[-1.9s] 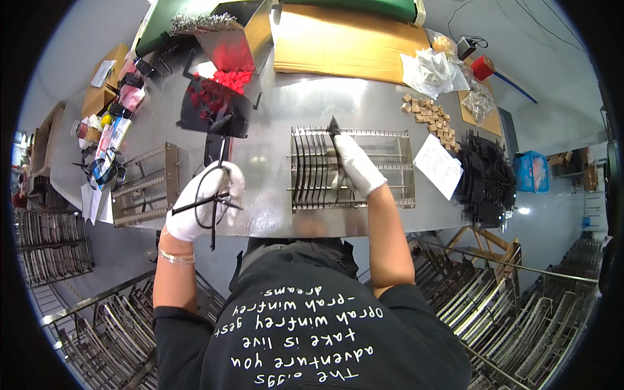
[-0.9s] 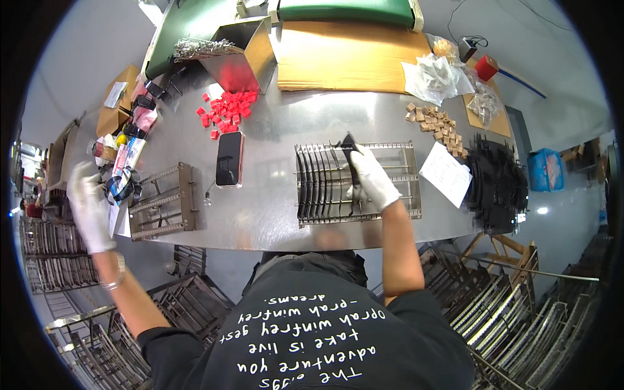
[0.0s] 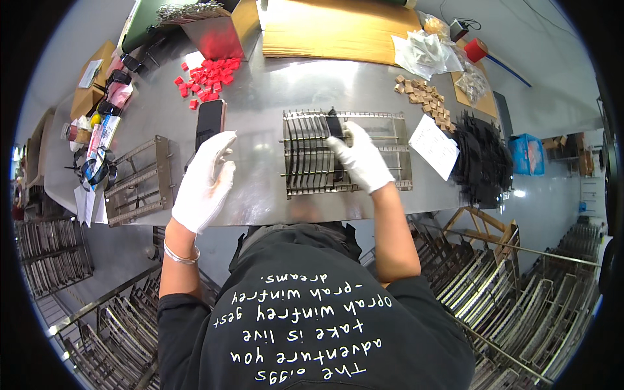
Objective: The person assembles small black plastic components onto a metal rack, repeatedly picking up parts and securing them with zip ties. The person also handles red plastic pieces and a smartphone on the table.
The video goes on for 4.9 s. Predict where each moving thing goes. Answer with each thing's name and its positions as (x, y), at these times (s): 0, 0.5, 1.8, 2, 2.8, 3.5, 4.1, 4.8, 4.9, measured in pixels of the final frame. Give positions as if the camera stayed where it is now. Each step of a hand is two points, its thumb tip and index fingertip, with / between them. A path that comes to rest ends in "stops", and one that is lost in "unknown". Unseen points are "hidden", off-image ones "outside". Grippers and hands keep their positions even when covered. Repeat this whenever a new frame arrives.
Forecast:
flat dark visor lens: (335, 146) (322, 145) hidden hidden hidden hidden hidden hidden hidden
curved dark lens: hidden hidden (142, 69) (129, 151) (113, 161) stops
curved dark lens: hidden hidden hidden (88, 169) (135, 145) (119, 153) stops
curved dark lens: hidden hidden hidden (68, 151) (86, 173) (131, 143) (125, 149) stops
small black sprue: hidden hidden hidden (88, 167) (83, 198) (30, 169) hidden hidden hidden
left hand: (229, 169)/(233, 138) (289, 165)/(304, 163) (89, 189)/(87, 177) (87, 169)/(95, 164) (83, 194)/(87, 196) (50, 167)/(57, 159) (108, 178)/(102, 169) (77, 163)/(84, 151) (75, 165)/(83, 156)
right hand: (327, 143)/(345, 127) (359, 108)/(359, 99) (120, 72)/(124, 64) (105, 135)/(108, 141) (133, 153)/(142, 154) (136, 138)/(149, 142) (99, 112)/(110, 105) (86, 151)/(84, 144) (97, 142)/(96, 138)

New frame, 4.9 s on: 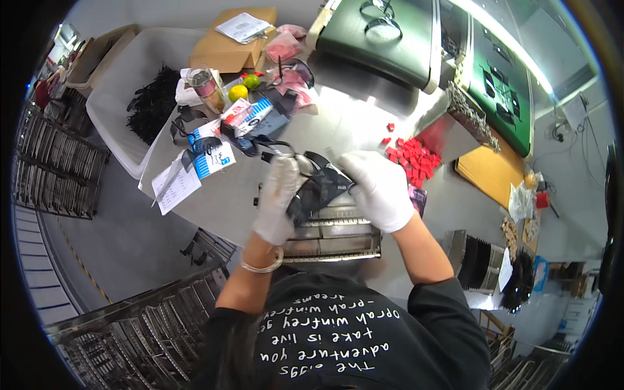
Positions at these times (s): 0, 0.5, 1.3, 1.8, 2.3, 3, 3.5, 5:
curved dark lens: (317, 193) (346, 167) (347, 181) stops
curved dark lens: (261, 125) (301, 179) (407, 196) (372, 181) (367, 177) (360, 179) stops
curved dark lens: hidden hidden hidden hidden hidden (299, 72) (347, 98) (376, 171)
curved dark lens: hidden hidden hidden hidden hidden (276, 97) (296, 68) (360, 251)
small black sprue: (285, 153) (265, 209) (168, 90) hidden hidden hidden hidden hidden
left hand: (289, 170)/(293, 159) (272, 206)/(272, 212) (204, 124)/(219, 112) (327, 217)/(335, 215) (317, 219)/(325, 214) (336, 237)/(346, 229) (261, 213)/(269, 202) (222, 191)/(238, 204)
right hand: (352, 172)/(345, 162) (350, 184)/(351, 200) (392, 195)/(390, 192) (369, 181)/(370, 188) (368, 177)/(369, 178) (346, 130)/(356, 134) (347, 74)/(340, 76) (355, 220)/(348, 209)

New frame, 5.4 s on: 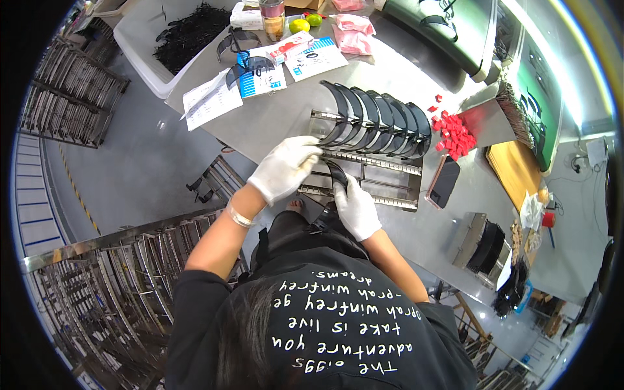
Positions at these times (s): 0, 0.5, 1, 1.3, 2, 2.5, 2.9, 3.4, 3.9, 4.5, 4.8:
wide metal rack: (364, 163) (364, 163) (364, 163) (361, 161) (364, 159) (358, 162) (344, 163) (356, 171) stops
curved dark lens: (340, 112) (340, 112) (340, 112) (340, 112) (340, 112) (340, 112) (340, 112) (340, 112) (324, 108) stops
curved dark lens: (337, 183) (321, 173) (317, 168) (338, 173) hidden hidden (321, 195) stops
thin metal wire rod: hidden hidden hidden hidden hidden hidden (500, 64) (241, 141) (246, 130) (276, 133) (287, 133)
left hand: (312, 159)/(317, 153) (288, 158)/(297, 149) (292, 155)/(296, 143) (300, 170)/(288, 145) (338, 187)/(348, 173) (484, 96)/(472, 87) (470, 40)/(464, 35) (194, 133)/(195, 133) (231, 125)/(228, 119) (263, 124)/(263, 119) (286, 126)/(284, 131)
right hand: (337, 185)/(340, 176) (329, 180)/(334, 170) (328, 182)/(332, 169) (338, 177)/(340, 166) (372, 190)/(374, 188) (362, 194)/(370, 205) (357, 196)/(362, 204) (336, 101)/(340, 86) (329, 117)/(335, 85) stops

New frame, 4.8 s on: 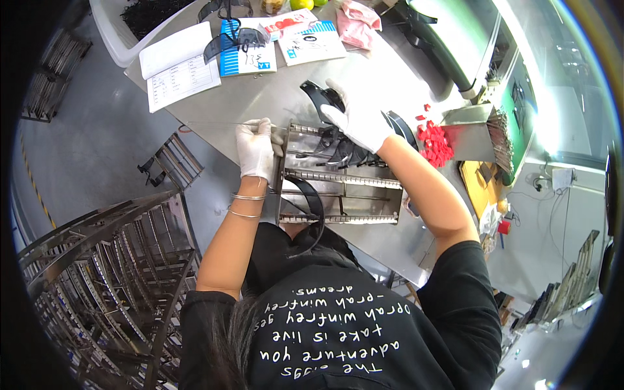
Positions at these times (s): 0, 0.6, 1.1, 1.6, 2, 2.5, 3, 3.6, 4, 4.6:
wide metal rack: (341, 177) (343, 179) (345, 181) (339, 180) (345, 182) (346, 182) (348, 152) stops
curved dark lens: (320, 102) (326, 117) (339, 119) stops
curved dark lens: hidden hidden hidden hidden hidden hidden hidden (415, 174) (354, 195) (350, 185)
curved dark lens: hidden hidden hidden hidden hidden hidden hidden (294, 118) (203, 121) (349, 216)
small black sprue: hidden hidden hidden hidden hidden hidden hidden (358, 135) (223, 175) (327, 210)
left hand: (268, 118)/(264, 124) (266, 119)/(265, 127) (243, 109)/(258, 124) (256, 122)/(252, 121) (275, 141)/(263, 127) (273, 142)/(261, 141) (251, 102)/(252, 90) (369, 132)/(378, 143) (253, 185)/(251, 190) (317, 196)/(324, 224)
right hand: (325, 111)/(333, 83) (319, 108)/(326, 87) (362, 120)/(367, 89) (376, 113)/(377, 100) (382, 113)/(384, 107) (401, 144)/(402, 149) (426, 24)/(429, 28) (440, 135)/(430, 122) (351, 183)/(354, 171) (363, 194)/(352, 188)

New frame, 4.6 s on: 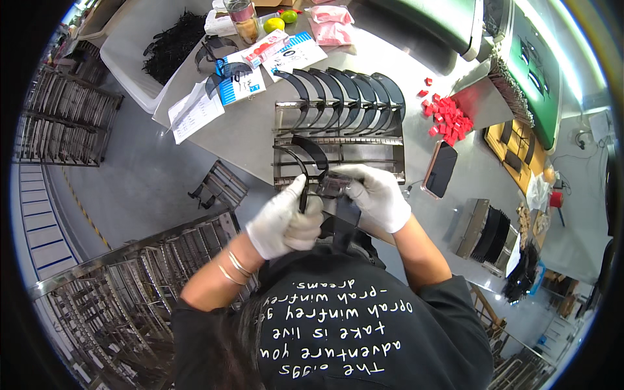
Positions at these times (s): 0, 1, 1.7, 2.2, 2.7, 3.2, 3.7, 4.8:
curved dark lens: (341, 200) (345, 171) (345, 171) (345, 171) hidden hidden hidden hidden
curved dark lens: (227, 76) (204, 101) (361, 179) (358, 180) (355, 181) hidden hidden hidden
curved dark lens: (215, 50) (213, 51) (252, 108) (395, 196) (372, 182) (373, 190) hidden hidden
small black sprue: (216, 62) (183, 73) (253, 150) hidden hidden hidden hidden hidden
black ring-and-cross sprue: hidden hidden (514, 150) (514, 150) (514, 150) (514, 150) (514, 150) (479, 179)
flat dark visor lens: hidden hidden hidden hidden hidden hidden (544, 197) (535, 245)
flat dark visor lens: hidden hidden hidden hidden hidden hidden (558, 192) (560, 215)
flat dark visor lens: hidden hidden hidden hidden hidden hidden (557, 166) (545, 169)
flat dark visor lens: hidden hidden hidden hidden hidden hidden (543, 169) (528, 258)
left hand: (294, 181)/(306, 206) (207, 85)/(211, 44) (268, 149)/(271, 154) (297, 118)/(307, 123) (356, 168)/(369, 140) (333, 154)/(333, 144) (481, 294)/(475, 293) (548, 235)/(553, 201)
right hand: (344, 175)/(338, 172) (378, 161)/(380, 141) (362, 171)/(365, 165) (397, 164)/(392, 153) (371, 162)/(374, 160) (429, 205)/(429, 203) (487, 249)/(490, 235) (519, 245)/(519, 226)

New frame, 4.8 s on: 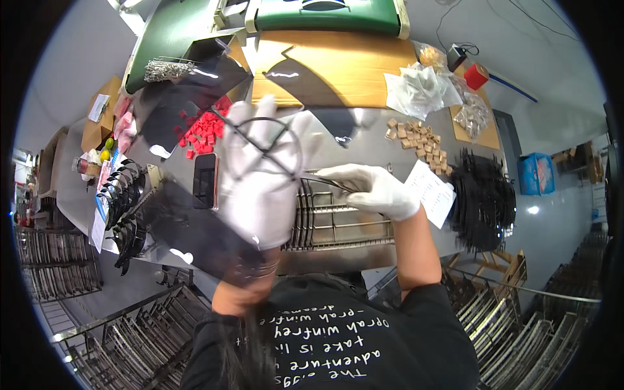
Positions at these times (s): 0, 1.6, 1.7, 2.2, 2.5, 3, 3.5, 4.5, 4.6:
black ring-and-cross sprue: (265, 152) (168, 233) (172, 235) (241, 257) (275, 285) (201, 247) (267, 289) hidden hidden
flat dark visor lens: (331, 181) (320, 208) stops
flat dark visor lens: (312, 96) (342, 199) (342, 199) (303, 211) (292, 240) (328, 201) stops
flat dark visor lens: (190, 102) (178, 178) (179, 176) (194, 186) (279, 305) (195, 178) (289, 267) (335, 204) (335, 204)
flat dark visor lens: (200, 239) (104, 242) (108, 243) hidden hidden hidden hidden hidden hidden
left hand: (269, 161)/(254, 102) (144, 236)/(168, 187) (148, 237)/(175, 188) (244, 268)/(273, 240) (271, 305)/(292, 282) (178, 233)/(229, 234) (276, 309)/(289, 304) (300, 219)/(324, 217) (237, 214)/(263, 212)
right hand: (337, 193)/(318, 168) (354, 186)/(333, 194) (353, 182)/(331, 193) (294, 238)/(297, 187) (316, 273)/(287, 241) (328, 188)/(329, 176) (310, 292)/(274, 255) (369, 162)/(367, 155) (356, 128)/(357, 118)

